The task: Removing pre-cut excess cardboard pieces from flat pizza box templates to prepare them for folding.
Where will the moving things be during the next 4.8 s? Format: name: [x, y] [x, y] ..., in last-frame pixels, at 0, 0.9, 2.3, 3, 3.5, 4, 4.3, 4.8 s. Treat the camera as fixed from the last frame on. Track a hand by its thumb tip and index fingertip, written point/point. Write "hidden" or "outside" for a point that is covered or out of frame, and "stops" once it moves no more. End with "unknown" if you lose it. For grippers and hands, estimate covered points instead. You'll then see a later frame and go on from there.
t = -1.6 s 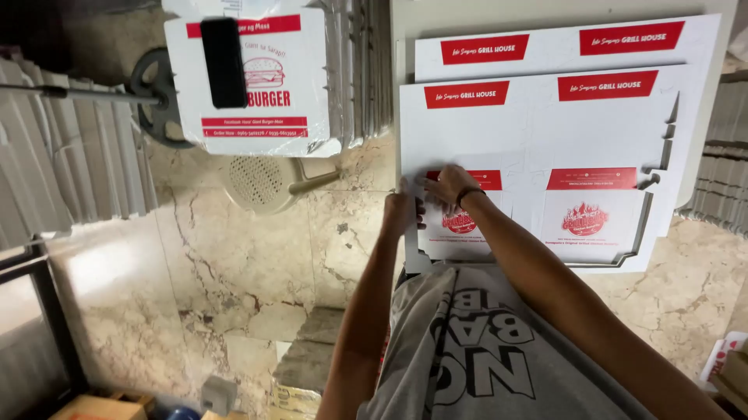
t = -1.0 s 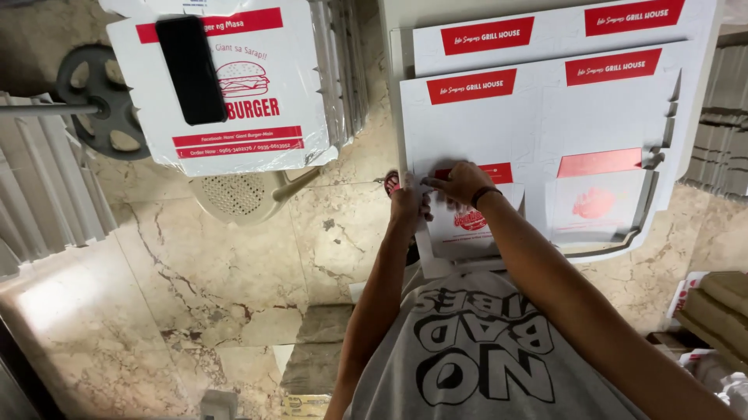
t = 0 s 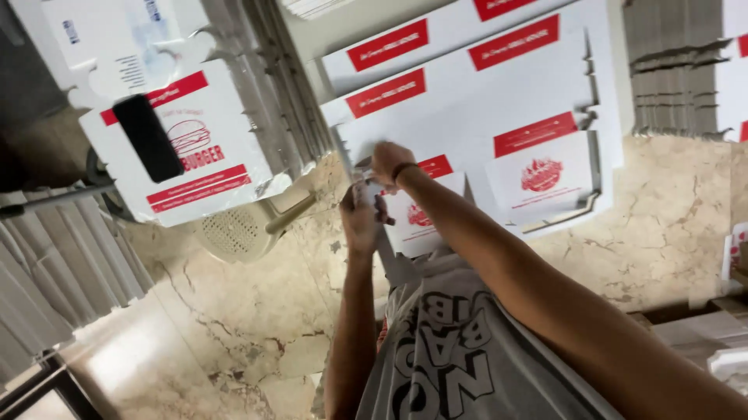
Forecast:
die-cut pizza box cardboard sheet: [467, 138] [464, 155] [474, 140] [474, 139] [468, 140] [468, 149] [467, 136] [483, 141]
white and red pizza box blank: [403, 146] [407, 170] [407, 164] [410, 161] [405, 163] [410, 166] [414, 165] [426, 170]
left hand: [360, 182]/[375, 185] [391, 259]/[404, 256] [444, 169]/[401, 137] [439, 172]/[402, 130] [444, 162]/[403, 132] [444, 177]/[405, 131] [469, 185]/[462, 193] [490, 162]/[505, 176]
right hand: [370, 174]/[381, 166] [477, 206]/[498, 211] [494, 195]/[469, 200] [472, 173]/[471, 194] [486, 176]/[481, 198] [477, 186]/[476, 206] [491, 184]/[491, 202] [500, 164]/[516, 174]

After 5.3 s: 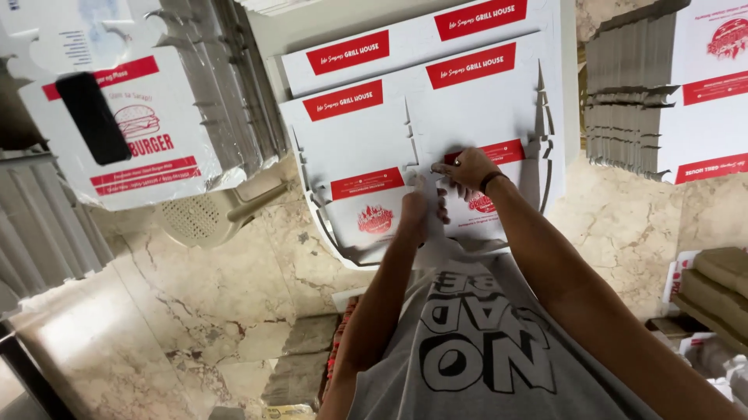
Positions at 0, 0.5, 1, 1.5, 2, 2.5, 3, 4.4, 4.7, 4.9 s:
die-cut pizza box cardboard sheet: [423, 146] [421, 144] [421, 128] [431, 132] [419, 151] [426, 155] [421, 172] [469, 187] [413, 169] [414, 157]
white and red pizza box blank: [362, 173] [361, 167] [359, 158] [367, 166] [359, 167] [361, 165] [358, 177] [374, 159] [477, 164] [475, 161]
left hand: [415, 176]/[444, 191] [433, 159]/[448, 188] [409, 160]/[431, 180] [426, 142]/[450, 165] [429, 222]/[430, 217] [368, 267]/[370, 253] [394, 199]/[388, 166] [365, 236]/[367, 228] [386, 243]/[389, 236] [342, 247]/[347, 242]
right hand: [433, 172]/[454, 191] [436, 167]/[449, 181] [430, 168]/[444, 175] [426, 159]/[433, 155] [455, 209]/[458, 221] [486, 242]/[501, 244] [516, 249]/[530, 244] [521, 134]/[535, 113] [375, 112]/[374, 58] [462, 139]/[484, 105]

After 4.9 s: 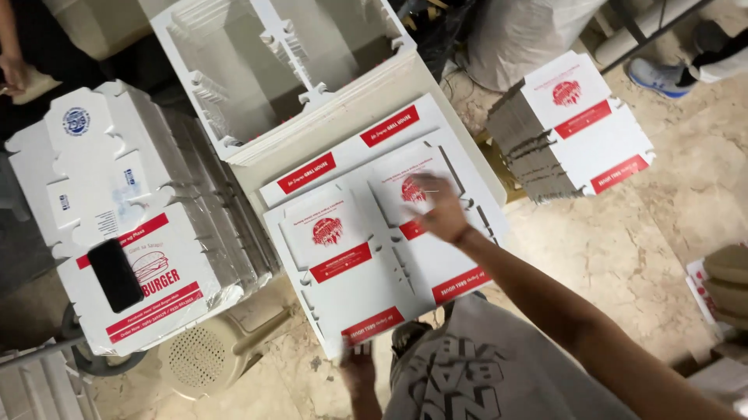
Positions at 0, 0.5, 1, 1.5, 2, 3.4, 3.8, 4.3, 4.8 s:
die-cut pizza box cardboard sheet: [386, 239] [391, 228] [386, 220] [378, 215] [383, 214] [395, 204] [391, 216] [376, 220] [382, 220]
white and red pizza box blank: [435, 228] [432, 208] [429, 203] stops
left hand: [345, 336]/[349, 332] [335, 339]/[323, 327] [428, 259]/[414, 228] [465, 246]/[472, 219] [486, 245]/[468, 212] [464, 243]/[466, 219] [438, 267]/[430, 263] [434, 268]/[431, 270] [428, 265]/[427, 264]
right hand: [404, 206]/[409, 179] [507, 234]/[507, 230] [495, 226]/[497, 217] [497, 225]/[499, 220] [497, 243]/[508, 239] [497, 233]/[502, 247] [463, 265]/[462, 278] [448, 267]/[444, 285] [417, 287]/[419, 294]

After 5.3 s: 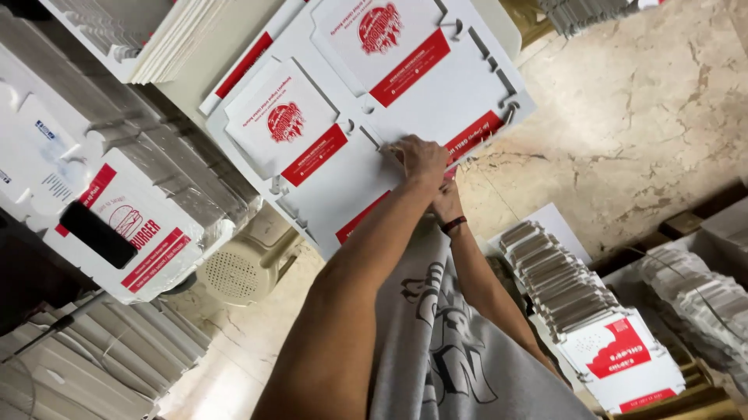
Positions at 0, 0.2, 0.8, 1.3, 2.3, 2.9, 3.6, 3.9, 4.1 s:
white and red pizza box blank: [415, 78] [422, 81] [425, 75] [469, 76] outside hidden outside outside outside
left hand: [425, 162]/[422, 160] [422, 161]/[421, 158] [435, 155]/[438, 162] [449, 148]/[443, 133] [431, 163]/[423, 172] outside outside outside outside
right hand: [427, 180]/[427, 195] [418, 181]/[414, 193] [415, 192]/[421, 167] [449, 170]/[438, 181] [495, 105]/[504, 130] outside outside outside outside

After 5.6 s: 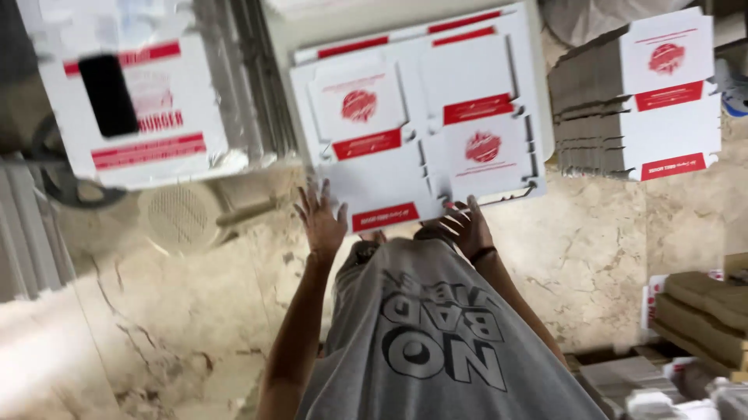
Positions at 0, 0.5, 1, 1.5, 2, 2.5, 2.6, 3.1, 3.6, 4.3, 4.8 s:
die-cut pizza box cardboard sheet: [418, 128] [414, 133] [417, 133] [416, 130] [421, 137] [423, 140] [422, 140] [417, 137] [422, 137] [425, 147] [419, 150]
left hand: [346, 207]/[328, 179] [323, 228]/[313, 217] [415, 194]/[391, 153] [409, 198]/[394, 154] [402, 210]/[406, 169] [396, 205]/[403, 164] [398, 206]/[405, 167] [416, 213]/[408, 164] [397, 203]/[412, 157] [360, 213]/[386, 212] [349, 205]/[386, 202]
right hand: [471, 195]/[455, 202] [421, 201]/[410, 204] [423, 200]/[415, 202] [421, 207]/[423, 212] [431, 214]/[434, 217] [427, 211]/[432, 216] [426, 210]/[428, 214] [429, 209]/[424, 220] [427, 220]/[423, 220] [359, 223]/[356, 241] [352, 236]/[348, 240]

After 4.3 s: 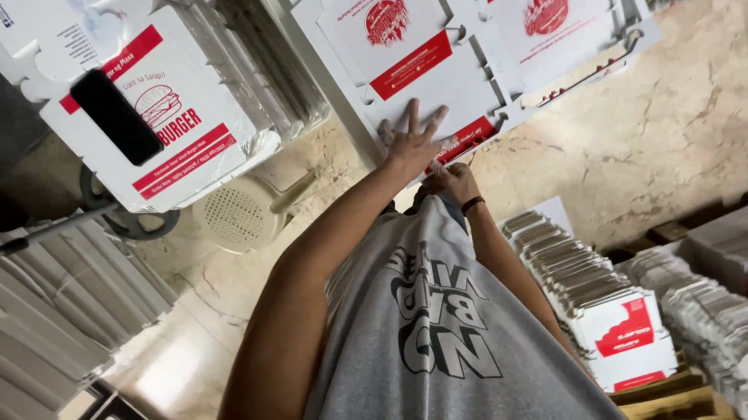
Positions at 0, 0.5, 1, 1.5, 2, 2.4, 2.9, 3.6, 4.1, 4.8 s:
die-cut pizza box cardboard sheet: [473, 47] [469, 53] [479, 43] [482, 54] [480, 51] [481, 46] [470, 22] [476, 24] [468, 22] [468, 32]
left hand: [422, 153]/[450, 142] [409, 148]/[448, 130] [412, 154]/[450, 123] [424, 152]/[462, 133] [425, 150]/[464, 133] [430, 148]/[466, 129] [388, 132]/[353, 97] [377, 133]/[364, 107] [379, 131]/[370, 115] [381, 135]/[369, 113]
right hand: [426, 165]/[427, 184] [423, 181]/[419, 187] [407, 178]/[404, 197] [430, 173]/[414, 189] [427, 175]/[418, 184] [429, 177]/[413, 186] [616, 71]/[649, 62] outside outside outside

